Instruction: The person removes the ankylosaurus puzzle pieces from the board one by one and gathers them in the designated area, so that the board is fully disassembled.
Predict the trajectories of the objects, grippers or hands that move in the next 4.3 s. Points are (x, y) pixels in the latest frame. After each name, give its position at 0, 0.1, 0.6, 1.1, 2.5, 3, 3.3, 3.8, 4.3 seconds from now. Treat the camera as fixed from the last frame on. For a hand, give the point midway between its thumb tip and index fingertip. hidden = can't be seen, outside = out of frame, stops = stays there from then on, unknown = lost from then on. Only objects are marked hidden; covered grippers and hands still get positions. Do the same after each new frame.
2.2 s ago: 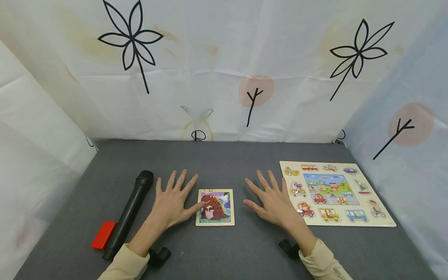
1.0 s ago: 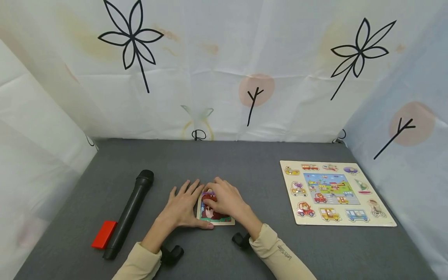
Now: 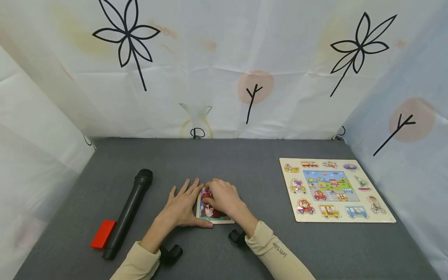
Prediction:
purple and red corner puzzle piece: (206, 195) (206, 195) (206, 195) (207, 194) (209, 193) (225, 181) (235, 177) (241, 179) (241, 179)
right hand: (202, 197) (202, 197) (202, 198) (202, 198) (205, 193) (224, 181) (234, 177) (239, 179) (240, 179)

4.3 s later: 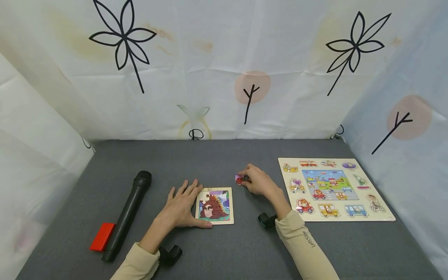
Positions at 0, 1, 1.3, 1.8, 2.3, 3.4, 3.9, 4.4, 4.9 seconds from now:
right hand: (238, 180) (225, 183) (217, 187) (209, 193) (207, 200) (206, 198) stops

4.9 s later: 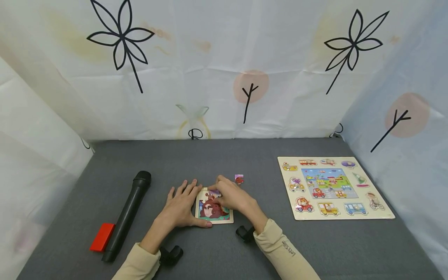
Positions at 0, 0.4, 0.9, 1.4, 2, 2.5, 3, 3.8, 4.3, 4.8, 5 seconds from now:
purple and red edge puzzle piece: (214, 194) (214, 193) (222, 188) (243, 178) (252, 177) stops
right hand: (208, 196) (209, 195) (218, 188) (239, 179) (249, 178) (249, 179) (244, 180) (222, 196) (219, 201) stops

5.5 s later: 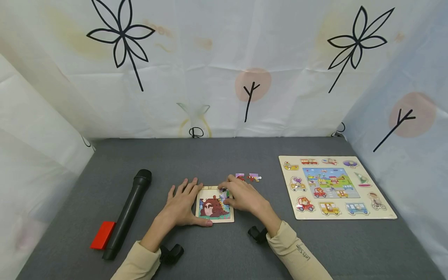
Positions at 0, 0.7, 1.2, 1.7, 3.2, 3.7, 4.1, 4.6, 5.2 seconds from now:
purple and green corner puzzle piece: (224, 194) (224, 193) (230, 189) (251, 178) (268, 178) stops
right hand: (219, 197) (221, 195) (228, 188) (249, 177) (266, 177) (249, 177) (228, 186) (208, 198) (201, 206)

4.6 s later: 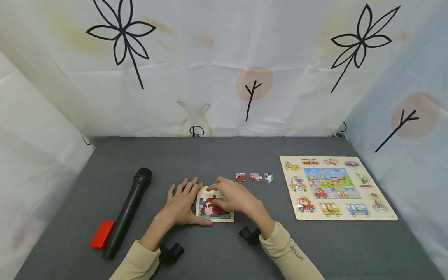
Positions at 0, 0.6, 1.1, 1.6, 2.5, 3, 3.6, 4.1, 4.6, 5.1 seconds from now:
dinosaur face puzzle piece: (206, 204) (207, 203) (207, 202) (207, 202) (226, 193) (241, 186) stops
right hand: (208, 198) (201, 205) (201, 205) (200, 206) (219, 195) (237, 188) (239, 189) (238, 189) (232, 191) (219, 198)

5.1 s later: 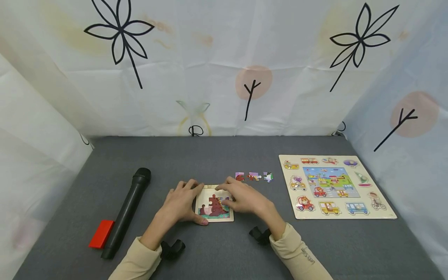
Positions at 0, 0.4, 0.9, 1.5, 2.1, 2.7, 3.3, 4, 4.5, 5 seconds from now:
dark red dinosaur body puzzle piece: (215, 202) (215, 202) (214, 203) (215, 202) (215, 201) (217, 199) (241, 194) (255, 188) stops
right hand: (218, 198) (211, 206) (210, 208) (210, 208) (210, 206) (213, 203) (238, 195) (252, 190) (253, 189) (247, 190)

